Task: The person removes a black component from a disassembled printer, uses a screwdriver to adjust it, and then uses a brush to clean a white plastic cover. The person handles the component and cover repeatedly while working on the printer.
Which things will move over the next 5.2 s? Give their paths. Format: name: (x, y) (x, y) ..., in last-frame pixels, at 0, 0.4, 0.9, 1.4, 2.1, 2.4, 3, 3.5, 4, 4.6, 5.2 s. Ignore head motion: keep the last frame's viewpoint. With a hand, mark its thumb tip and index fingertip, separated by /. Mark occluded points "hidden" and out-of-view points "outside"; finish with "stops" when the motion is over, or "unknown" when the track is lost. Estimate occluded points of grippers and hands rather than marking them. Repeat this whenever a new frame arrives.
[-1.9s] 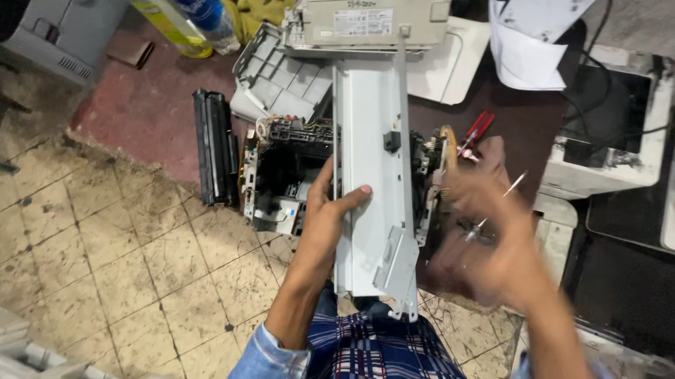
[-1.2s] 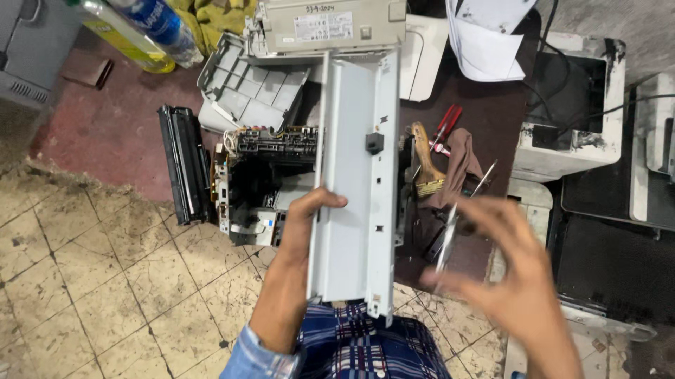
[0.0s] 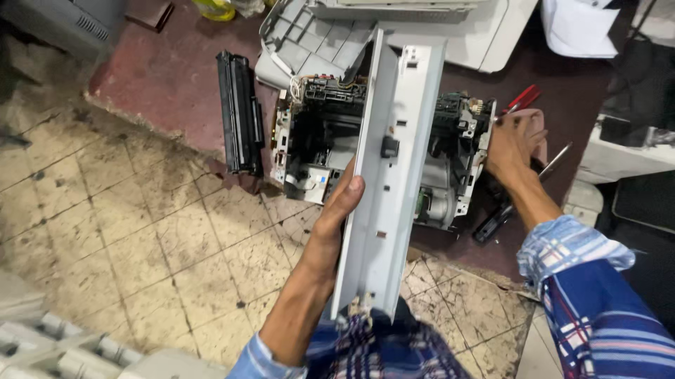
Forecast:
long white-grey printer cover panel: (388, 179) (361, 249) outside outside outside outside outside outside outside outside outside
wooden-handled brush: (511, 133) (503, 137) outside outside outside hidden outside hidden hidden outside outside
left hand: (361, 189)/(372, 151) (336, 237)/(359, 202) (448, 362)/(470, 326) outside outside/(573, 356) outside/(563, 372) outside/(520, 372) outside outside outside/(498, 360) outside/(488, 343)
right hand: (487, 143)/(493, 127) (518, 139)/(547, 129) (576, 345)/(602, 353) outside outside outside outside outside outside outside outside

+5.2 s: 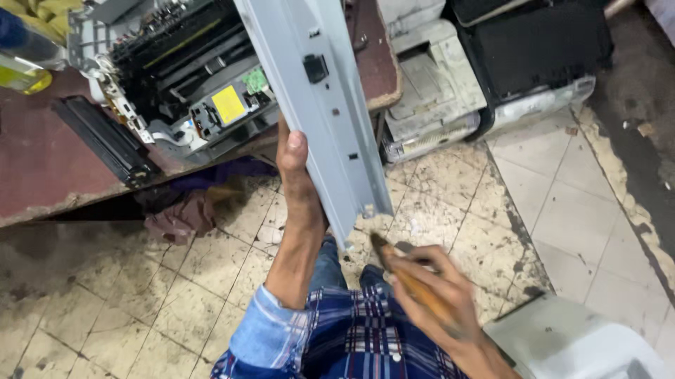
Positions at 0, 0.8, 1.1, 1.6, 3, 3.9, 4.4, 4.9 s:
long white-grey printer cover panel: (319, 105) (381, 209) (379, 232) (369, 220) (420, 193) (374, 207) (363, 237) (364, 253)
wooden-handled brush: (417, 286) (489, 296) (459, 263) (435, 298) (453, 311) (454, 348) (482, 222) (537, 168)
left hand: (301, 141)/(314, 108) (375, 212)/(391, 209) (379, 220)/(396, 217) (365, 241)/(383, 240) (379, 228)/(393, 229) (382, 247)/(394, 253) (384, 258)/(395, 265) (347, 268)/(357, 275)
right hand: (403, 284)/(402, 265) (427, 272)/(430, 258) (425, 263)/(423, 259) (399, 288)/(398, 266) (398, 286)/(389, 259) (412, 288)/(420, 270) (438, 208)/(437, 194) (452, 192)/(461, 169)

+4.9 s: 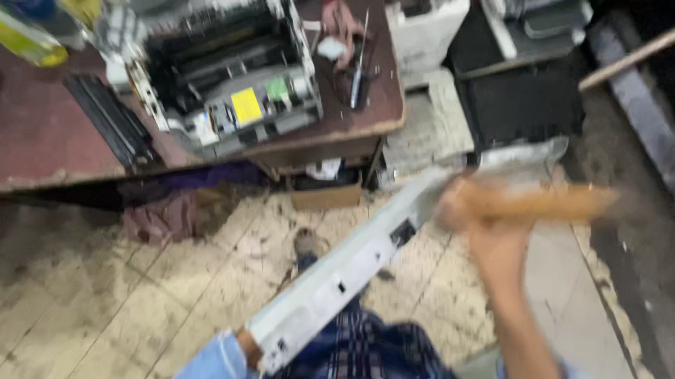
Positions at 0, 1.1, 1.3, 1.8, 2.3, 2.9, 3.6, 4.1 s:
long white-grey printer cover panel: (353, 268) (314, 201) (311, 197) (263, 176) (218, 192) (285, 167) (329, 192) (338, 236)
wooden-handled brush: (522, 202) (363, 261) (400, 135) (344, 90) hidden hidden (312, 93) (312, 93)
pink cleaning cloth: (341, 25) (341, 25) (341, 25) (341, 25) (344, 43) (286, 223) (337, 266) (313, 330)
left hand: (336, 282)/(344, 290) (317, 203)/(322, 205) (312, 194)/(322, 200) (270, 172)/(288, 180) (259, 176)/(273, 177) (287, 193)/(292, 175) (315, 219)/(313, 180) (332, 224)/(336, 206)
right hand: (445, 217)/(454, 196) (297, 231)/(304, 223) (327, 168)/(328, 157) (342, 83)/(348, 75) (337, 28)/(335, 17) (256, 169)/(259, 149) (318, 245)/(303, 207) (306, 359)/(292, 365)

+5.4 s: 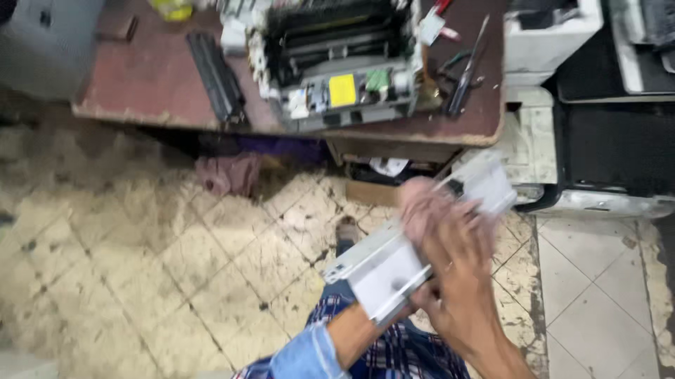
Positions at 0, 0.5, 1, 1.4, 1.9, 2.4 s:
long white-grey printer cover panel: (417, 240) (410, 217) (420, 258) (416, 256) (386, 236) (385, 220)
pink cleaning cloth: (438, 214) (437, 224) (506, 189) (507, 228) (528, 217) (541, 221)
left hand: (422, 232)/(439, 226) (432, 239)/(442, 230) (420, 269)/(428, 259) (404, 253)/(404, 233) (389, 260)/(420, 254) (384, 250)/(405, 232)
right hand: (402, 282)/(411, 233) (410, 311)/(413, 276) (466, 297)/(469, 221) (433, 291)/(464, 233) (434, 287)/(477, 225) (537, 225)/(555, 200)

